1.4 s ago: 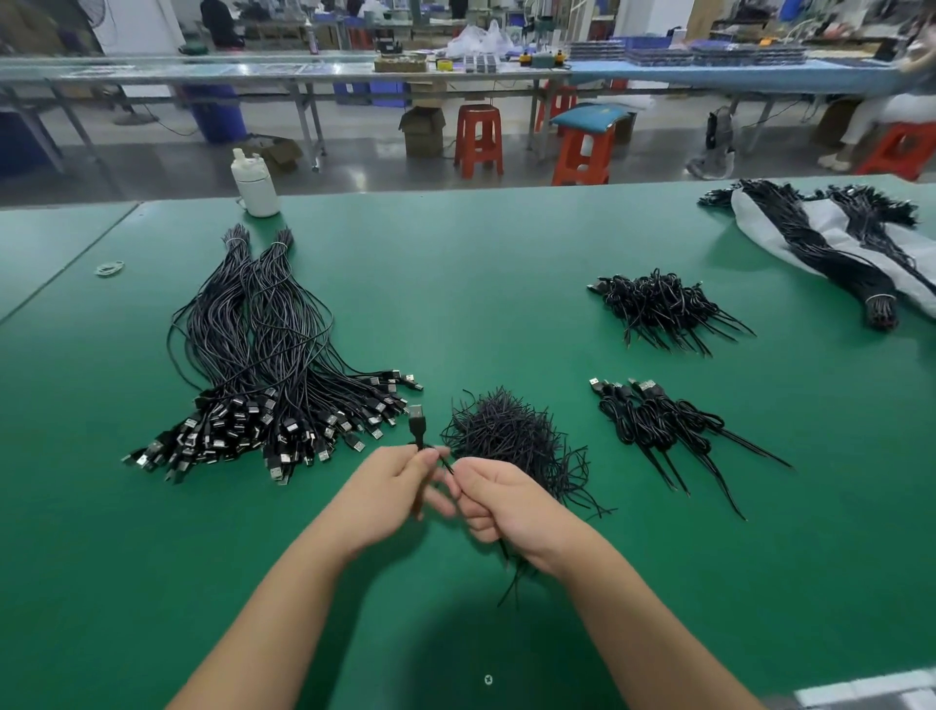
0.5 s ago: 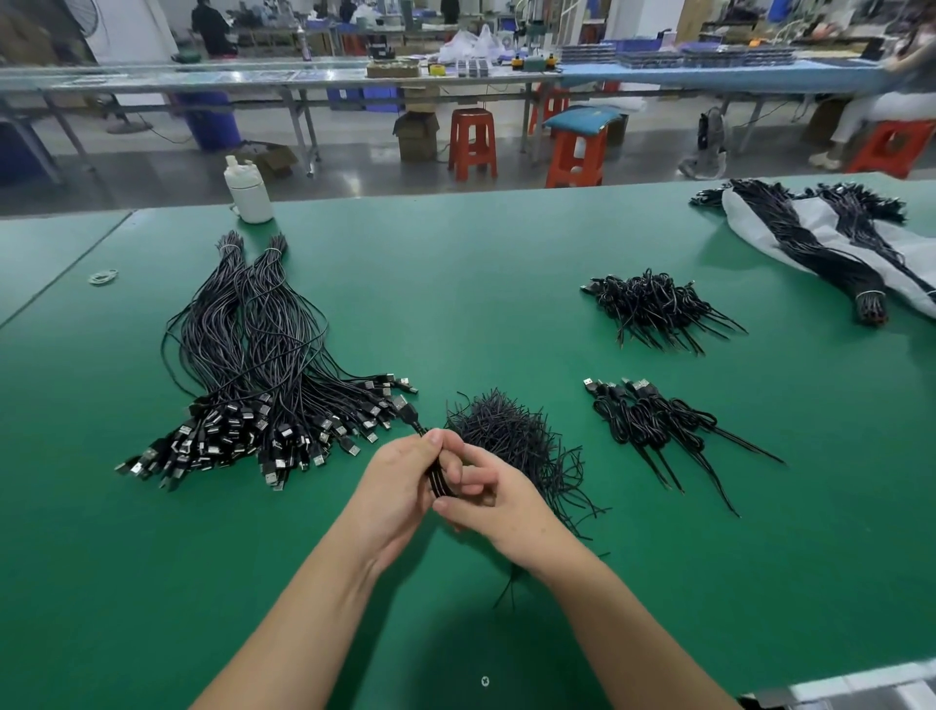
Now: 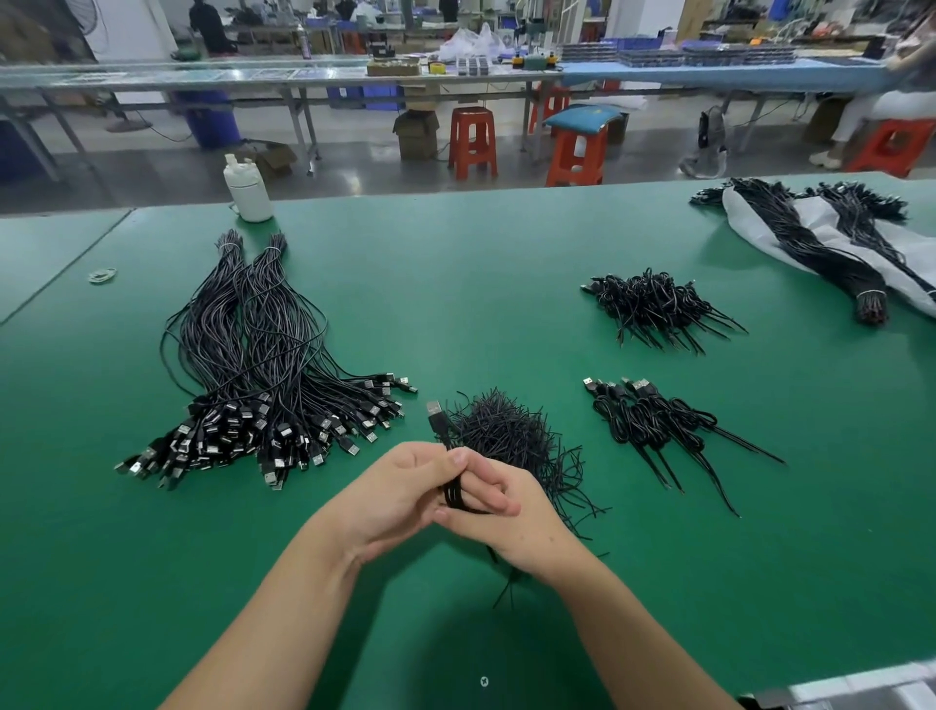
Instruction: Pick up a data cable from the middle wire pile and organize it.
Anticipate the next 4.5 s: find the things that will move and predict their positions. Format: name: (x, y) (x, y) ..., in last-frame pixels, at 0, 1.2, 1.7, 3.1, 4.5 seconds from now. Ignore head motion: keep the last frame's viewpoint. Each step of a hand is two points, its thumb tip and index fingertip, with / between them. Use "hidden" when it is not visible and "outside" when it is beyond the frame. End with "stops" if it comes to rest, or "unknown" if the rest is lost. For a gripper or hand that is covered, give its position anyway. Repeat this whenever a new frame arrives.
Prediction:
black USB data cable: (453, 486) (467, 459) (484, 447) (499, 443) (476, 456)
black twist tie: hidden hidden hidden (436, 469) (473, 468)
left hand: (475, 450)/(502, 479) (461, 439)/(490, 468) (474, 448)/(473, 444) (427, 454)/(417, 464) (471, 474)/(472, 487)
right hand: (436, 514)/(470, 506) (465, 490)/(476, 478) (481, 460)/(493, 482) (505, 445)/(513, 479) (486, 462)/(476, 482)

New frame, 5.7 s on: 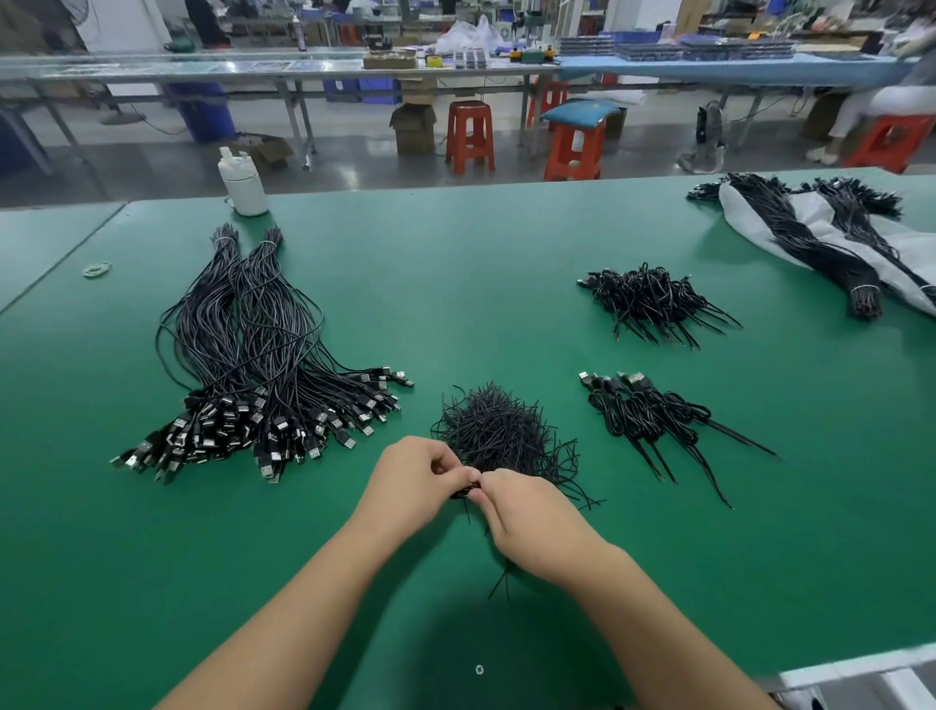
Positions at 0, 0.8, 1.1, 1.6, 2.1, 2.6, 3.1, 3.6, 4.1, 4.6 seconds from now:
black USB data cable: (469, 487) (445, 453) (436, 440) (473, 434) (478, 456) (470, 447) (477, 448) (478, 442) (486, 470) (486, 440)
black twist tie: (477, 480) (440, 449) (427, 437) (469, 442) (474, 441) (461, 435) (474, 445) (461, 431) (481, 449) (480, 442)
left hand: (476, 469)/(461, 482) (470, 469)/(469, 473) (416, 433)/(415, 442) (463, 438)/(464, 444) (463, 435)/(461, 443) (454, 439)/(461, 441) (464, 439)/(460, 449) (456, 440)/(455, 446) (472, 456)/(471, 457) (469, 442)/(469, 447)
right hand: (472, 489)/(484, 502) (476, 484)/(485, 488) (524, 419)/(509, 406) (471, 437)/(468, 438) (475, 433)/(465, 442) (479, 448)/(462, 427) (477, 435)/(465, 438) (467, 455)/(457, 427) (483, 433)/(491, 418) (488, 440)/(482, 455)

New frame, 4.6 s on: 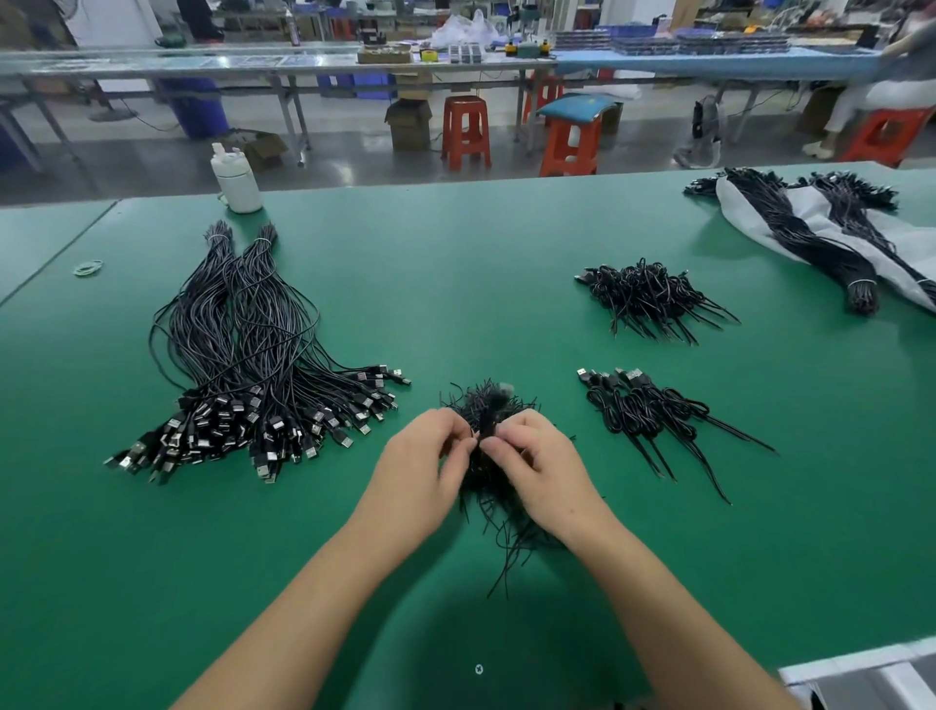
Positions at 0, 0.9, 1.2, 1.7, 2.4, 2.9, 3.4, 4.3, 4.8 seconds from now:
black USB data cable: (484, 439) (600, 396) (633, 386) (635, 399) hidden hidden hidden hidden hidden
black USB data cable: hidden hidden hidden hidden hidden hidden (365, 394) (485, 423) (470, 448)
left hand: (467, 441)/(467, 446) (361, 458)/(360, 430) (359, 459)/(356, 435) (359, 464)/(358, 449) (354, 409)/(348, 394) (377, 415)/(357, 398) (362, 407)/(359, 410) (469, 380)/(483, 395) (488, 398)/(517, 410)
right hand: (485, 439)/(480, 454) (593, 388)/(604, 420) (624, 381)/(654, 397) (561, 417)/(558, 427) (579, 405)/(563, 423) (583, 405)/(561, 422) (581, 408)/(560, 425) (502, 417)/(461, 430) (480, 432)/(475, 455)

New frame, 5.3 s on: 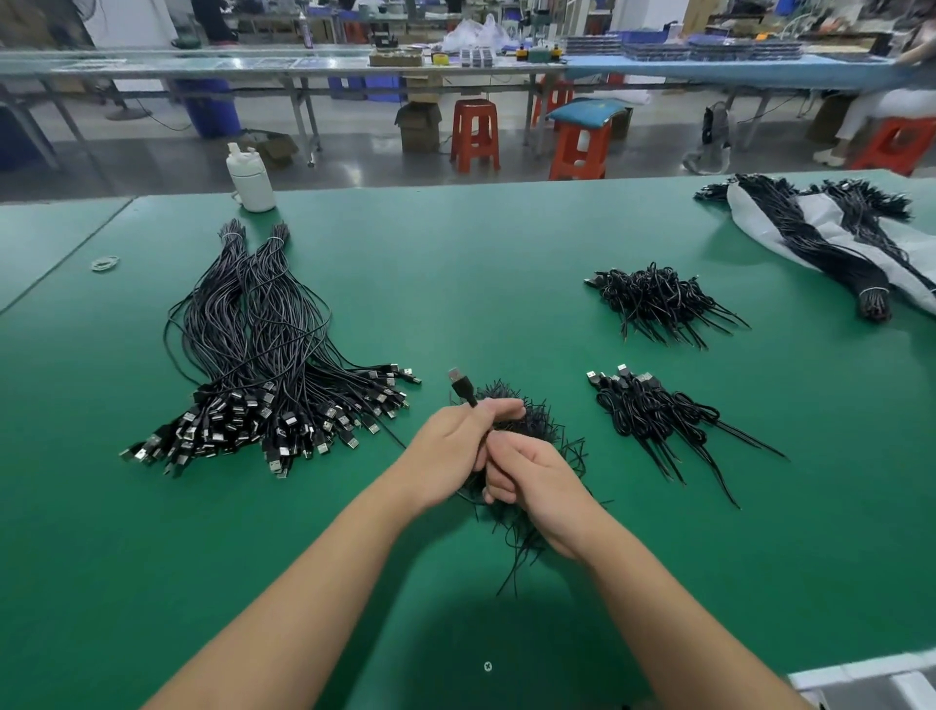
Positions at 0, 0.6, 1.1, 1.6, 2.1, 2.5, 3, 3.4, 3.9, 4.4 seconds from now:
black USB data cable: (484, 444) (479, 456) (426, 400) (463, 433) (437, 440) (431, 406) (439, 415) (467, 420) (490, 439) (478, 440)
left hand: (488, 400)/(525, 408) (476, 458)/(477, 498) (415, 349)/(450, 352) (442, 422)/(459, 437) (423, 376)/(450, 405) (425, 384)/(454, 393) (444, 368)/(467, 380) (483, 388)/(512, 412) (474, 415)/(472, 452) (489, 428)/(489, 437)
right hand: (486, 434)/(477, 471) (477, 425)/(488, 462) (463, 437)/(477, 475) (475, 421)/(484, 453) (490, 405)/(496, 436) (459, 406)/(462, 441) (454, 445)/(438, 421) (455, 440)/(455, 396) (476, 448)/(479, 427) (487, 448)/(480, 438)

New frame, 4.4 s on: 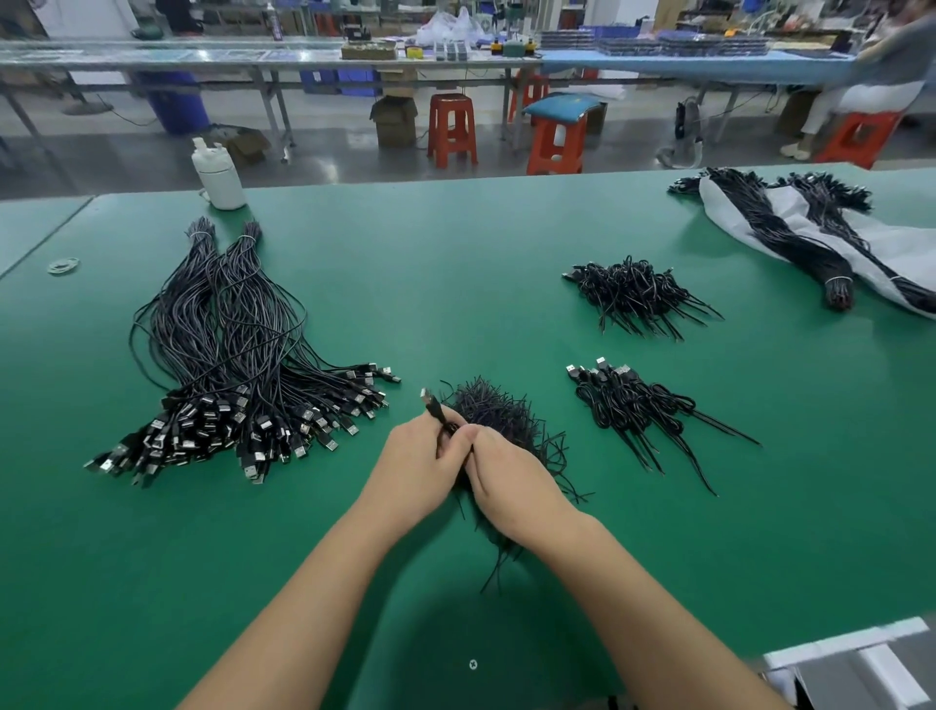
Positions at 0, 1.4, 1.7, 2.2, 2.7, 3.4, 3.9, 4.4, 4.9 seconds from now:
black USB data cable: (458, 438) (493, 443) (503, 430) (496, 410) (467, 421) (476, 431) (459, 455) stops
black twist tie: hidden (444, 480) (421, 436) (460, 450) (444, 414) (479, 432) (465, 449) hidden hidden
left hand: (469, 425)/(469, 435) (439, 450)/(437, 463) (407, 427)/(409, 433) (452, 444)/(460, 451) (433, 413)/(441, 415) (451, 433)/(471, 447) (454, 437)/(464, 445) (462, 435)/(455, 447) (461, 459)/(468, 459)
right hand: (467, 446)/(461, 436) (497, 441)/(497, 470) (501, 434)/(491, 462) (489, 413)/(473, 431) (467, 429)/(462, 454) (467, 440)/(478, 461) (450, 465)/(463, 478) (450, 471)/(471, 482) (454, 472)/(473, 474)

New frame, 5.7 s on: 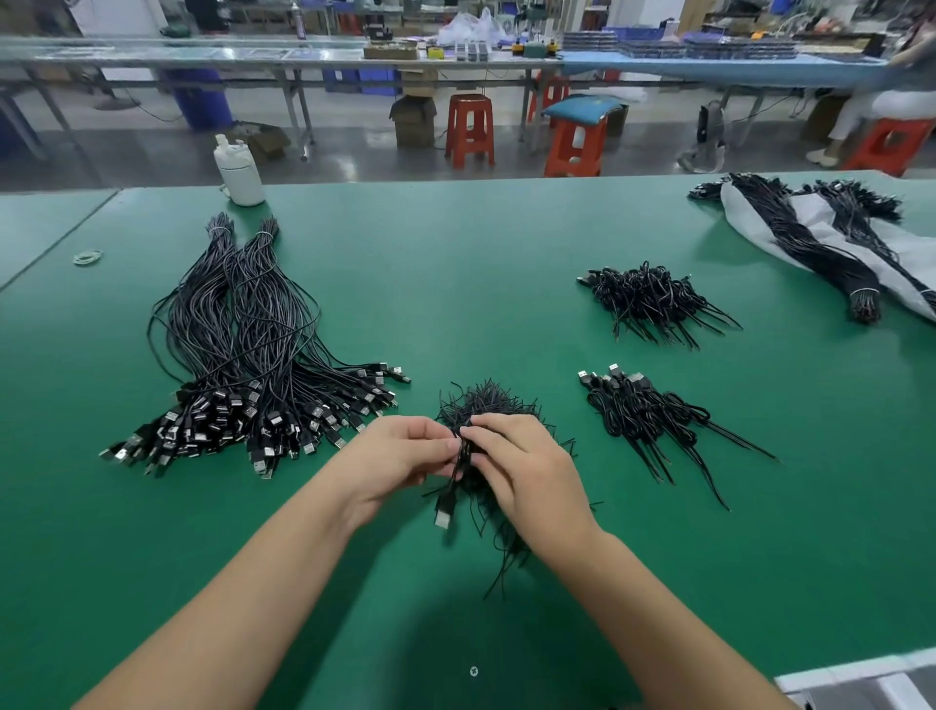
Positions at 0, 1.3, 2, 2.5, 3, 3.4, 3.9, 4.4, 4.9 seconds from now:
black USB data cable: (464, 457) (476, 433) (480, 434) (486, 457) (597, 386) (641, 392) (639, 394) hidden hidden
black twist tie: (461, 449) (472, 429) (466, 420) (488, 435) hidden hidden hidden hidden hidden
left hand: (460, 450)/(457, 451) (463, 430)/(458, 438) (457, 428)/(458, 434) (449, 442)/(467, 450) (415, 431)/(414, 413) (385, 449)/(388, 442) (383, 455)/(384, 441) (372, 434)/(374, 397) (364, 382)/(365, 381)
right hand: (478, 449)/(470, 424) (481, 422)/(470, 431) (482, 433)/(467, 418) (484, 434)/(475, 459) (592, 386)/(584, 398) (653, 391)/(649, 390) (561, 416)/(552, 419) (563, 418)/(549, 422) (565, 409)/(545, 416)

